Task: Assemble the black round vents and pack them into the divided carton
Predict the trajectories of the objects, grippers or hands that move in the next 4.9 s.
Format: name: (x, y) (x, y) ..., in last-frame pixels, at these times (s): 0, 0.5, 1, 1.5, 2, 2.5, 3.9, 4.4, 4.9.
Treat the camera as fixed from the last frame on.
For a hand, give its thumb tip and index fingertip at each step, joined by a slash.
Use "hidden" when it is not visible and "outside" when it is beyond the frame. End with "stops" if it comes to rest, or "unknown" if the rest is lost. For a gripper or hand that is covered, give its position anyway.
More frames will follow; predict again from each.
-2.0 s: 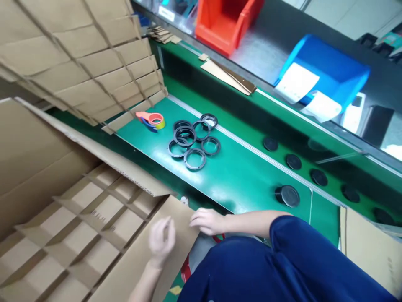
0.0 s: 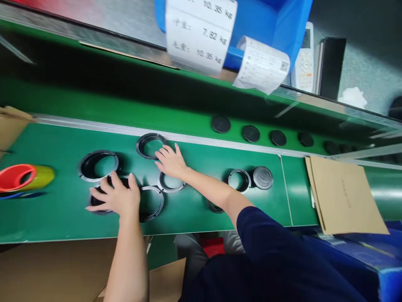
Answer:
black flanged ring: (215, 204) (215, 204) (223, 195) (255, 229) stops
black flanged ring: (151, 145) (209, 157) (214, 158) stops
black flanged ring: (99, 165) (160, 153) (165, 155) stops
black flanged ring: (102, 200) (163, 184) (171, 182) stops
black flanged ring: (148, 203) (191, 193) (196, 196) stops
black flanged ring: (171, 180) (222, 189) (227, 193) stops
black round louvered vent cover: (220, 124) (220, 124) (227, 160) (237, 224) (238, 268) (239, 250) (236, 230) (240, 240) (240, 212)
left hand: (131, 176)/(112, 173) (187, 168)/(169, 163) (246, 228)/(250, 220) (235, 241)/(228, 208) (220, 261)/(235, 251) (221, 242)/(232, 225) (221, 220)/(233, 213) (232, 227)/(243, 224) (221, 225)/(221, 217)
right hand: (155, 163)/(155, 155) (215, 165)/(214, 158) unknown

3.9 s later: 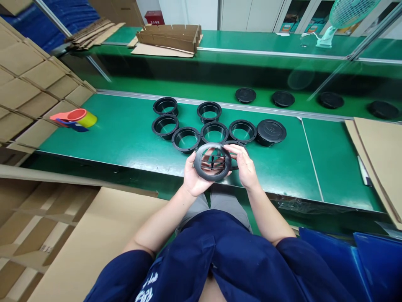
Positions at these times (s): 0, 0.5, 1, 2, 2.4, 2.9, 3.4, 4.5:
black round louvered vent cover: (212, 162) (217, 174) (230, 161) (241, 162) (245, 162) stops
black round louvered vent cover: (246, 95) (246, 95) (246, 95) (236, 93) (204, 104) (206, 145) (215, 153) (240, 126)
left hand: (197, 150)/(214, 148) (209, 160)/(225, 161) (202, 164)/(207, 163) (236, 184)/(244, 167) (188, 117)/(190, 110) (187, 130)/(208, 131) (196, 133)/(215, 138) (220, 144)/(225, 145)
right hand: (239, 155)/(224, 147) (210, 202)/(213, 157) (219, 173)/(227, 146) (240, 86)/(241, 90) (214, 105)/(221, 114) (215, 143)/(206, 138) (242, 141)/(220, 141) (231, 140)/(238, 115)

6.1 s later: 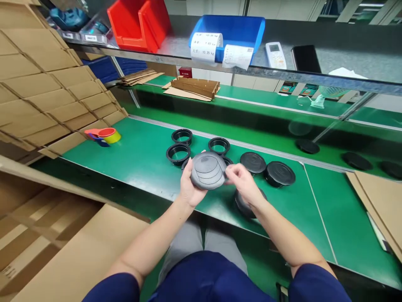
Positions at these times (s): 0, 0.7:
black round louvered vent cover: (209, 170) (216, 191)
left hand: (193, 157)/(207, 153) (197, 169)/(219, 170)
right hand: (226, 171)/(226, 174) (240, 177)/(222, 177)

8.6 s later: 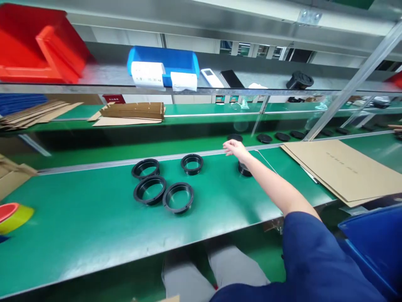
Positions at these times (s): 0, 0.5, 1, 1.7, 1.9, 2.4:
black round louvered vent cover: (235, 138) (233, 136) (207, 164) (215, 232) (214, 227) (203, 226)
right hand: (224, 145)/(224, 146) (234, 132)/(235, 135) (215, 166)/(218, 168) (217, 217)/(202, 221) (222, 203)/(204, 212) (218, 215)/(199, 212)

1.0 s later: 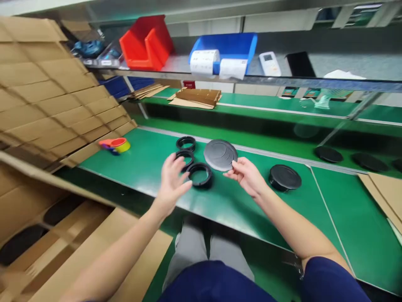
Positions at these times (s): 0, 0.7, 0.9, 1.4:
black round louvered vent cover: (220, 155) (202, 214) (203, 210) (197, 204)
left hand: (191, 172)/(183, 155) (189, 189)/(207, 185) (188, 186)/(207, 183) (186, 184)/(204, 182)
right hand: (230, 160)/(235, 164) (211, 204)/(202, 201) (221, 196)/(206, 195) (213, 204)/(202, 193)

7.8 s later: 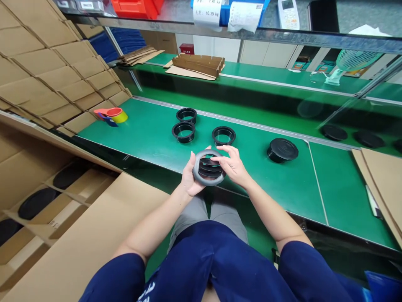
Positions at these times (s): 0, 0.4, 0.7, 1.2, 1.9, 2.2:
black round louvered vent cover: (210, 168) (213, 165) (214, 164) (218, 163) (214, 165) (212, 166)
right hand: (221, 161)/(210, 160) (227, 156)/(216, 158) (238, 149)/(227, 154) (242, 149)/(232, 155) stops

